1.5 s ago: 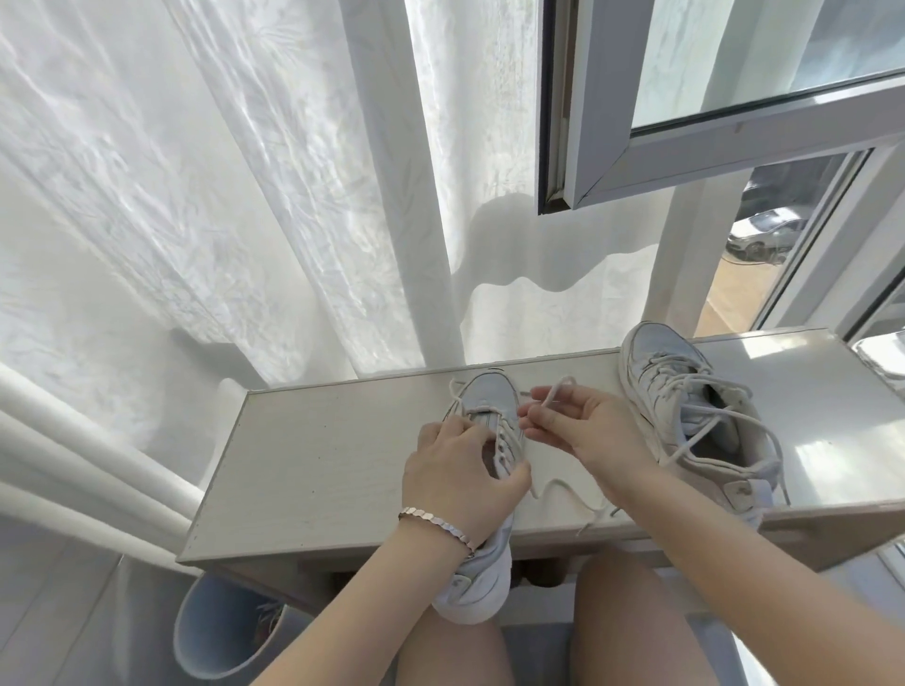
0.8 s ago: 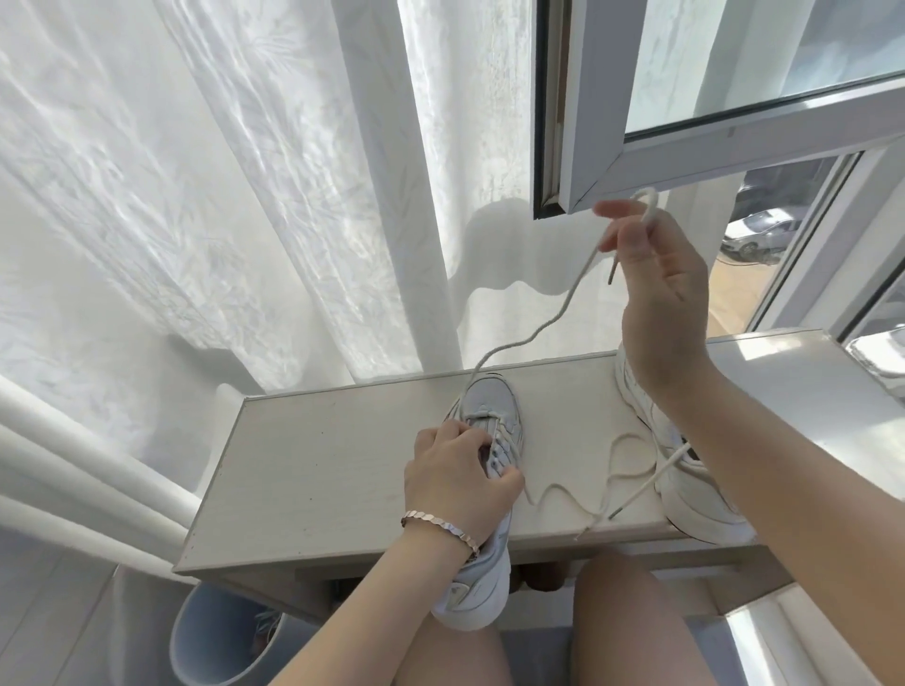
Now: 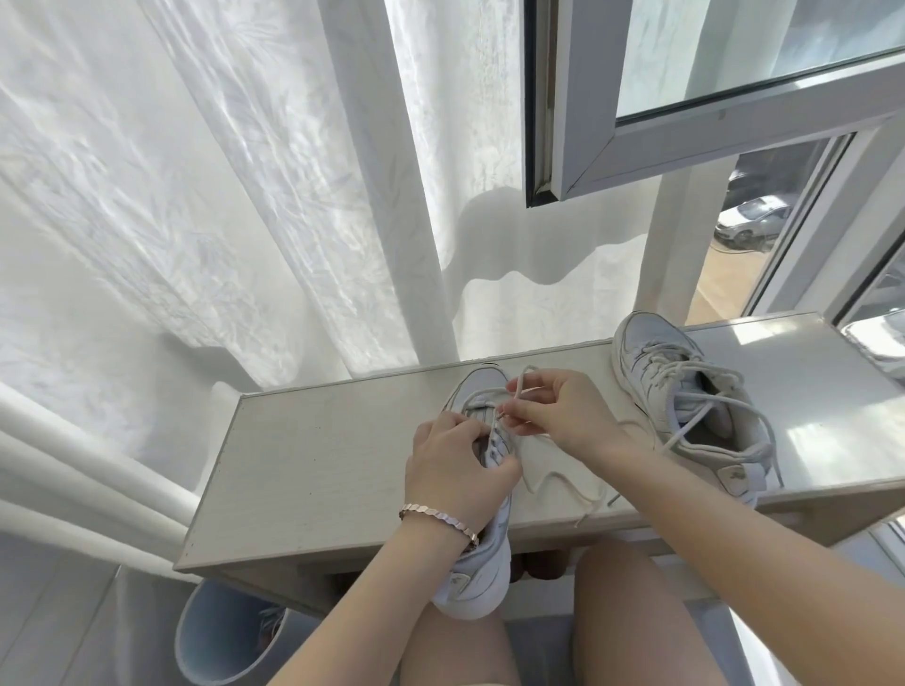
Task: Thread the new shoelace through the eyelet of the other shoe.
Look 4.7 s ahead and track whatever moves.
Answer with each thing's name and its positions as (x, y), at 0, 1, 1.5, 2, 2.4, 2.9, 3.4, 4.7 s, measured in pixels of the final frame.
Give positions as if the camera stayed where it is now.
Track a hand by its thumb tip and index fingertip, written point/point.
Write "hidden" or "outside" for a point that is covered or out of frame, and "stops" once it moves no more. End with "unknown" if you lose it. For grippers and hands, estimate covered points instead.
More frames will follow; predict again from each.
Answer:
white shoelace: (519, 396) (508, 406) (513, 405) (512, 404) (513, 410) (508, 408) (509, 411) (513, 431)
right hand: (500, 407)/(501, 394) (491, 412)/(502, 410) (494, 416)/(501, 422) (492, 412)/(495, 408) (501, 420)/(497, 406) (492, 419)/(504, 416) (495, 414)/(498, 420) (492, 436)/(479, 430)

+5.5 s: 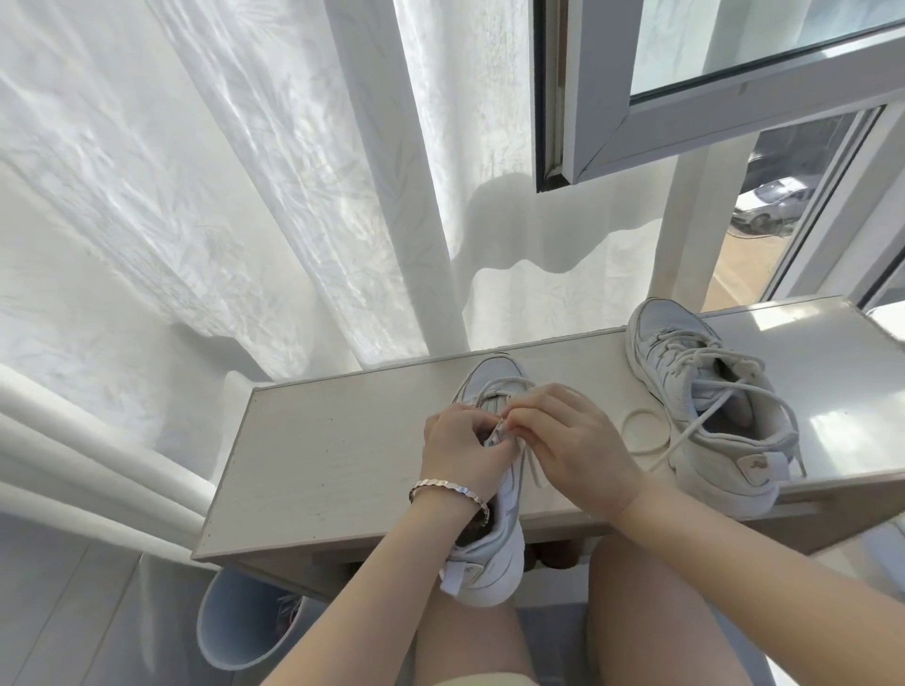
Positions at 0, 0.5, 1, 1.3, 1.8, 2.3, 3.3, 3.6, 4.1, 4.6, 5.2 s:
white sneaker: (501, 481) (503, 474) (501, 474) (501, 473) (500, 469) (498, 469) (489, 467) (485, 467) (501, 470) (482, 472) (482, 472)
white shoelace: (518, 421) (530, 416) (508, 403) (504, 407) (522, 415) (496, 400) (527, 443) (513, 422) (527, 394) (479, 348) (417, 397)
left hand: (511, 433)/(517, 441) (505, 427)/(505, 438) (502, 419)/(506, 431) (505, 418)/(509, 430) (495, 418)/(500, 428) (511, 420)/(505, 431) (531, 428)/(499, 396) (507, 443)/(478, 396) (489, 365)/(510, 373) (352, 396)/(344, 431) (367, 332)/(362, 343)
right hand: (512, 412)/(506, 415) (654, 402)/(645, 408) (488, 405)/(511, 430) (502, 406)/(503, 428) (575, 432)/(608, 445) (491, 401)/(501, 413) (541, 476)/(567, 487) (501, 410)/(521, 427) (508, 304)/(485, 332) (532, 267)/(514, 277) (398, 435)/(409, 450)

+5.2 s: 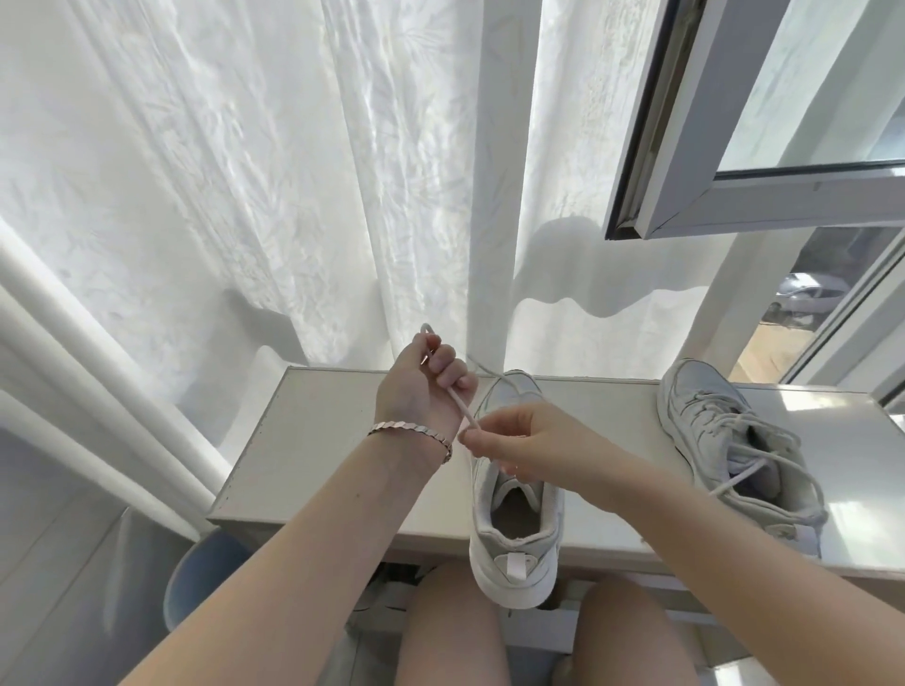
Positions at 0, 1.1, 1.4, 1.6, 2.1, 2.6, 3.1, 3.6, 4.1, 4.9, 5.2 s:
white sneaker: (515, 492) (551, 488) (555, 508) (545, 503) (547, 506) (547, 505) (548, 504) (550, 508) (550, 504) (572, 498) (581, 506)
white shoelace: (474, 403) (500, 424) (507, 432) (505, 434) (505, 436) (503, 436) (502, 439) (506, 445) (504, 449) (554, 441) (582, 442)
left hand: (433, 334)/(433, 343) (487, 441)/(485, 443) (501, 453)/(502, 449) (498, 459)/(505, 450) (490, 452)/(495, 457) (497, 448)/(501, 452) (511, 460)/(519, 460) (523, 459)/(522, 455) (526, 471)/(531, 461) (555, 446)/(504, 414) (563, 451)/(547, 398)
right hand: (452, 435)/(458, 452) (552, 423)/(545, 414) (509, 453)/(518, 447) (519, 457)/(522, 448) (522, 463)/(512, 451) (526, 461)/(514, 452) (525, 462)/(511, 454) (522, 460)/(515, 449) (525, 452)/(526, 462) (649, 334)/(644, 345) (673, 379)/(665, 373)

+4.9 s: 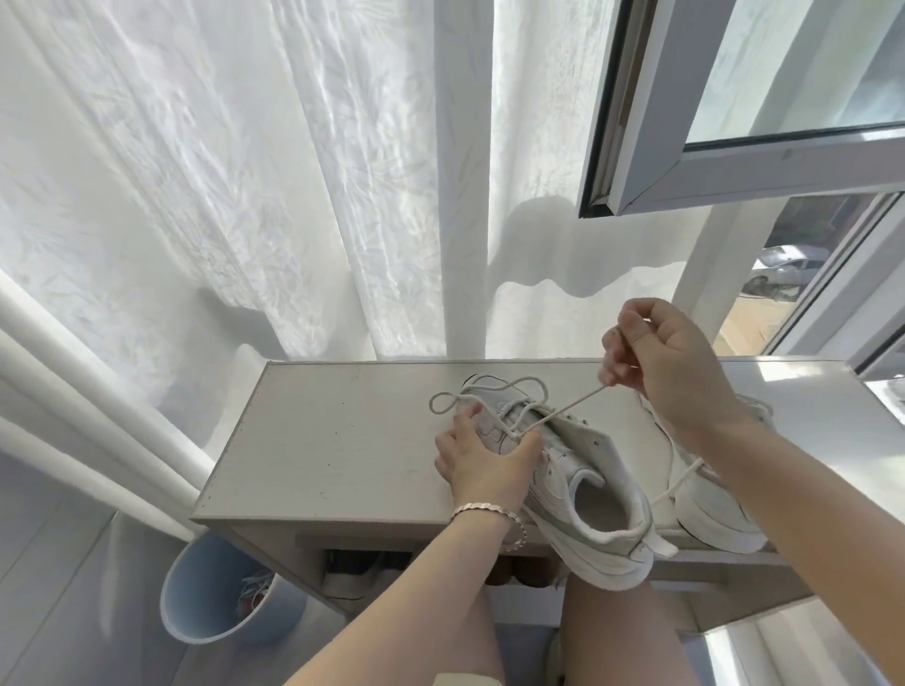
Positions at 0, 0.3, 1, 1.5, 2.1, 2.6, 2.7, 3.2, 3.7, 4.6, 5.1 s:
white sneaker: (554, 478) (563, 486) (529, 461) (520, 459) (519, 461) (521, 459) (521, 459) (521, 459) (502, 454) (513, 475) (517, 475)
white shoelace: (532, 423) (563, 423) (566, 382) (532, 398) (543, 393) (534, 377) (526, 376) (537, 402) (464, 401) (489, 416) (498, 414)
left hand: (536, 428)/(486, 399) (543, 433)/(527, 381) (498, 419)/(501, 386) (494, 420)/(490, 384) (487, 420)/(492, 395) (485, 350)/(472, 384) (453, 348)/(425, 386) (550, 346)/(557, 360) (433, 384)/(468, 371) (478, 420)/(485, 425) (492, 423)/(493, 418)
right hand: (622, 311)/(617, 323) (650, 356)/(643, 350) (605, 331)/(594, 373) (520, 406)/(520, 386) (553, 375)/(558, 412) (557, 356)/(580, 397) (572, 360)/(591, 400) (509, 392)/(531, 420) (520, 474)/(525, 435) (510, 436)/(526, 427) (508, 440)/(523, 429)

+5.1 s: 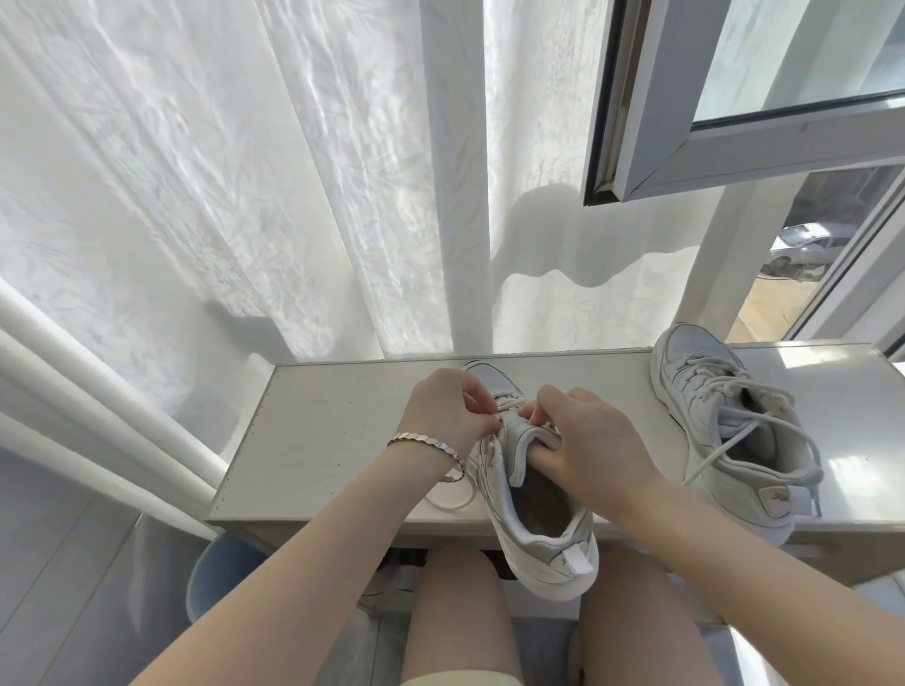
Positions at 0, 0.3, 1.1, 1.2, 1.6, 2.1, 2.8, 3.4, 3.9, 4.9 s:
white shoelace: (503, 412) (508, 411) (505, 410) (507, 409) (512, 407) (554, 398) (528, 416) (553, 437) (546, 442) (556, 424)
left hand: (498, 421)/(499, 416) (501, 420)/(504, 414) (494, 412)/(498, 414) (496, 412)/(504, 411) (503, 415)/(507, 413) (513, 454)/(509, 404) (510, 439)/(510, 413) (517, 441)/(519, 413) (512, 440)/(512, 413) (512, 438)/(511, 409)
right hand: (514, 438)/(529, 426) (522, 436)/(540, 424) (524, 450)/(523, 426) (515, 434)/(512, 413) (513, 414)/(509, 400) (658, 310)/(657, 293) (509, 400)/(515, 406) (589, 473)/(595, 484) (545, 436)/(563, 457) (584, 356)/(592, 402)

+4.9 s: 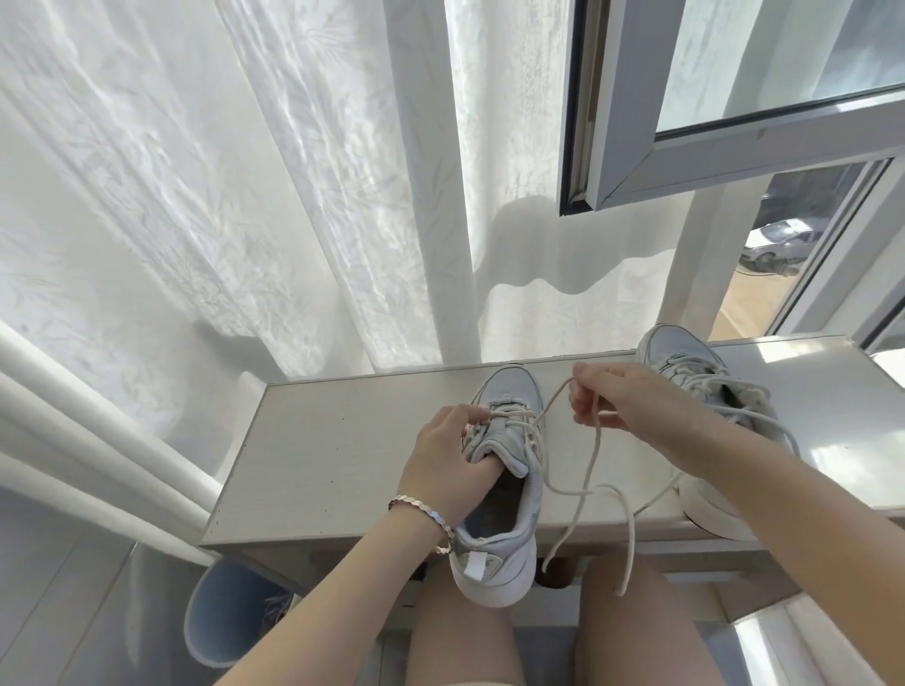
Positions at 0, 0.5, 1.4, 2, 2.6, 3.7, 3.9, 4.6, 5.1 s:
white shoelace: (542, 429) (558, 389) (543, 417) (535, 437) (536, 445) (535, 446) (535, 443) (533, 441) (513, 418)
left hand: (501, 445)/(499, 416) (569, 406)/(585, 393) (524, 382)/(537, 375) (544, 460)/(510, 425) (493, 448)/(499, 429) (495, 452)/(513, 423) (498, 449)/(514, 424) (498, 440)/(495, 436) (485, 415)/(485, 423)
right hand: (565, 361)/(575, 405) (574, 266)/(552, 270) (553, 389)/(539, 407) (522, 406)/(516, 403) (516, 413)/(505, 417) (515, 410)/(517, 428) (519, 412)/(501, 419) (519, 414)/(509, 410) (510, 417)/(512, 412)

